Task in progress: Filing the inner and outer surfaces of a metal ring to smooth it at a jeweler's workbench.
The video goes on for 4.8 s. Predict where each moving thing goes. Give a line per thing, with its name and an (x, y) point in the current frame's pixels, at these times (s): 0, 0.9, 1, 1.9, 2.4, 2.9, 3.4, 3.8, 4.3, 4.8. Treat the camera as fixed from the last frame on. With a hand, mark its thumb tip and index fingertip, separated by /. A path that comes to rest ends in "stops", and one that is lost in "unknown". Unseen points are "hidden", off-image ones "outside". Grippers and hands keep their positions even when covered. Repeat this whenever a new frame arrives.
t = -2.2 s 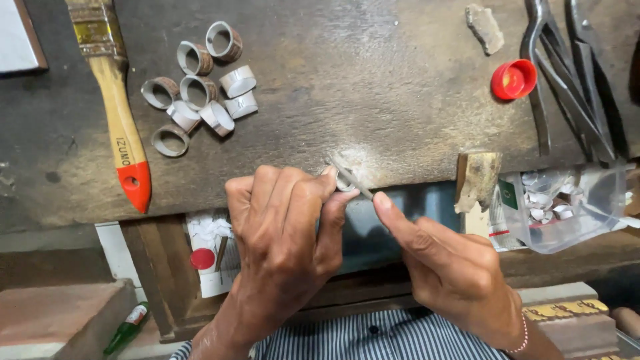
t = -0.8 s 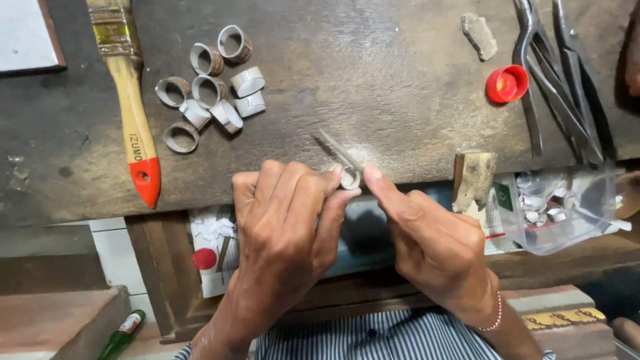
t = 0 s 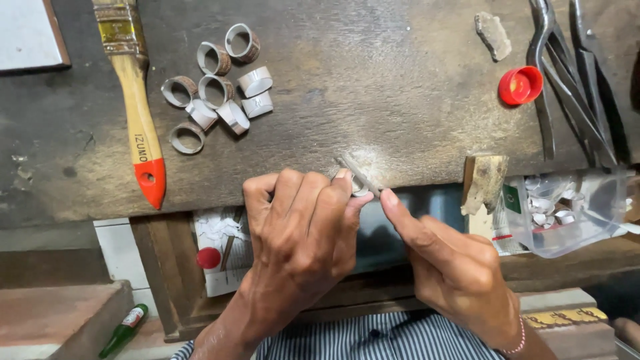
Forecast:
slim metal hand file: (361, 175) (360, 173) (356, 168) (362, 177) (347, 153) (355, 169) (348, 162) (346, 155) (357, 179) (347, 172)
right hand: (405, 236)/(387, 202) (410, 229)/(390, 199) (406, 215)/(385, 190) (413, 226)/(392, 197) (402, 207)/(380, 176) (406, 215)/(383, 188) (410, 212)/(379, 184) (401, 212)/(380, 177) (412, 230)/(387, 198) (412, 223)/(385, 194)

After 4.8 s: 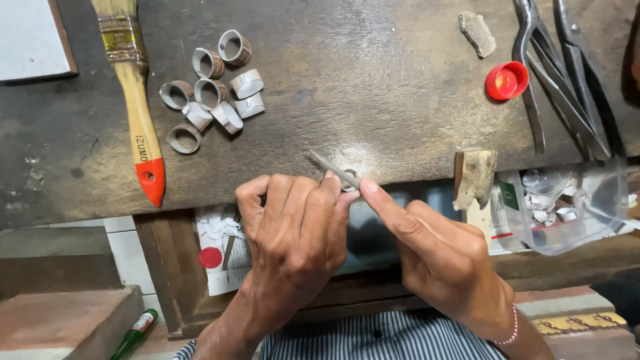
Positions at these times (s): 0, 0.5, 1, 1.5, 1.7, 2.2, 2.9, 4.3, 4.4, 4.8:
slim metal hand file: (335, 169) (330, 150) (320, 153) (325, 151) (345, 176) (346, 174) (335, 150) (326, 151) (339, 160) (328, 149)
right hand: (399, 217)/(371, 189) (394, 201)/(367, 172) (393, 197)/(359, 171) (396, 199)/(366, 171) (411, 216)/(379, 193) (417, 214)/(379, 192) (404, 196)/(372, 170) (402, 194)/(366, 169) (411, 203)/(375, 179) (396, 194)/(365, 169)

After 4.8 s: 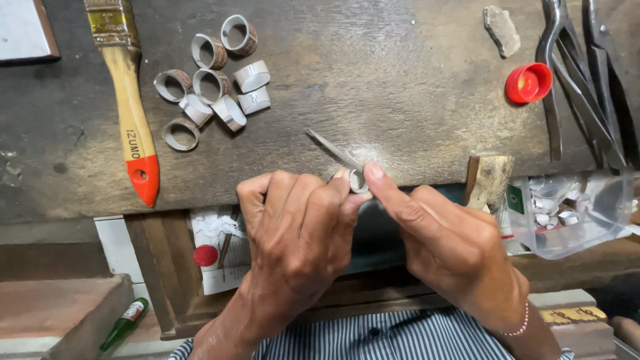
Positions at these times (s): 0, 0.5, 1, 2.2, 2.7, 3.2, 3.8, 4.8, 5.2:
silver ring: (357, 180) (358, 182) (356, 186) (359, 184) (360, 180) (363, 182) (397, 224) (387, 216) (385, 214)
slim metal hand file: (335, 150) (340, 154) (328, 163) (336, 154) (338, 145) (348, 151) (389, 195) (364, 225) (359, 223)
left hand: (359, 197)/(346, 191) (362, 196)/(346, 183) (357, 202)/(347, 191) (361, 195)/(349, 192) (361, 195)/(349, 190) (368, 198)/(351, 187) (398, 245)/(383, 220) (392, 240)/(388, 200) (388, 236)/(385, 199)
right hand: (406, 200)/(375, 173) (404, 203)/(378, 176) (406, 211)/(371, 183) (415, 201)/(374, 177) (402, 198)/(375, 170) (390, 204)/(383, 167) (418, 229)/(402, 211) (403, 237)/(399, 225) (402, 240)/(393, 217)

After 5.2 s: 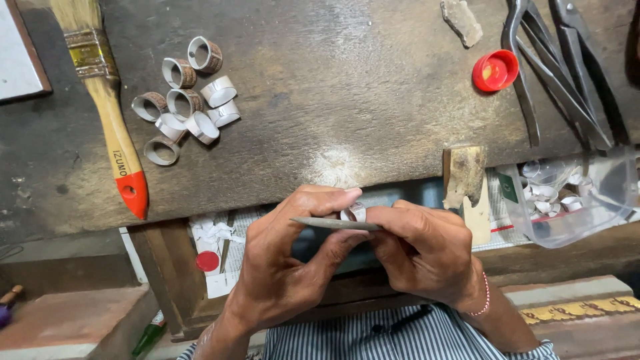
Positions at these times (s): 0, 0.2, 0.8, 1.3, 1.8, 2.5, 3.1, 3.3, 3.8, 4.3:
silver ring: (354, 213) (353, 214) (354, 211) (353, 211) (350, 206) (349, 207) (347, 209) (347, 209) (349, 211) (340, 212)
slim metal hand file: (334, 223) (333, 223) (339, 219) (334, 219) (335, 217) (333, 218) (329, 220) (329, 220) (336, 220) (349, 192)
right hand: (375, 237)/(367, 216) (378, 236)/(370, 216) (373, 231)/(370, 217) (373, 227)/(368, 215) (375, 227)/(370, 213) (376, 230)/(369, 211) (375, 229)/(366, 211) (373, 229)/(366, 211) (373, 229)/(367, 214) (380, 219)/(380, 194)

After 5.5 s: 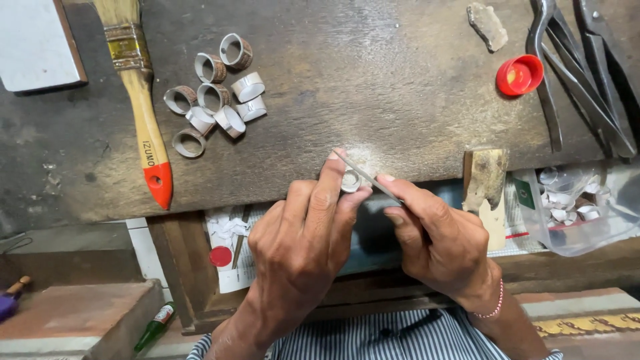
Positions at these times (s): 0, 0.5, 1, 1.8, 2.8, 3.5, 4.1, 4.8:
slim metal hand file: (362, 173) (360, 154) (353, 159) (353, 170) (328, 144) (351, 172) (327, 152) (346, 168)
left hand: (371, 191)/(350, 179) (357, 193)/(343, 188) (359, 191)/(339, 172) (353, 190)/(339, 171) (344, 198)/(340, 174) (350, 193)/(338, 172) (346, 197)/(341, 176) (350, 188)/(339, 174)
right hand: (395, 211)/(395, 183) (402, 208)/(394, 173) (401, 208)/(388, 177) (416, 221)/(383, 193) (393, 195)/(364, 167) (415, 220)/(380, 194) (395, 197)/(363, 169) (410, 217)/(378, 189)

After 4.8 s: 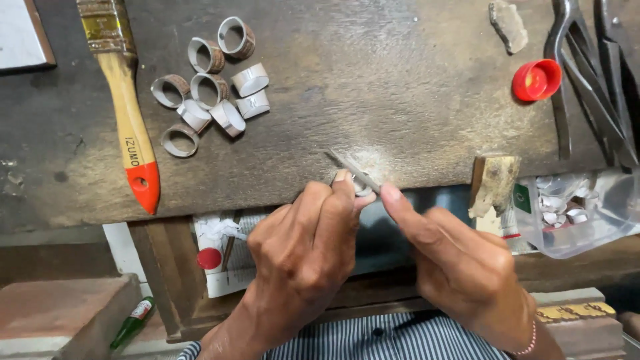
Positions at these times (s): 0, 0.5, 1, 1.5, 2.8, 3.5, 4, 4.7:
slim metal hand file: (353, 171) (343, 154) (341, 152) (343, 152) (339, 154) (358, 167) (350, 160) (336, 150)
right hand: (419, 224)/(389, 195) (408, 208)/(381, 179) (412, 204)/(379, 174) (405, 204)/(382, 177) (408, 209)/(376, 176) (426, 218)/(394, 192) (412, 214)/(385, 185) (402, 203)/(374, 173)

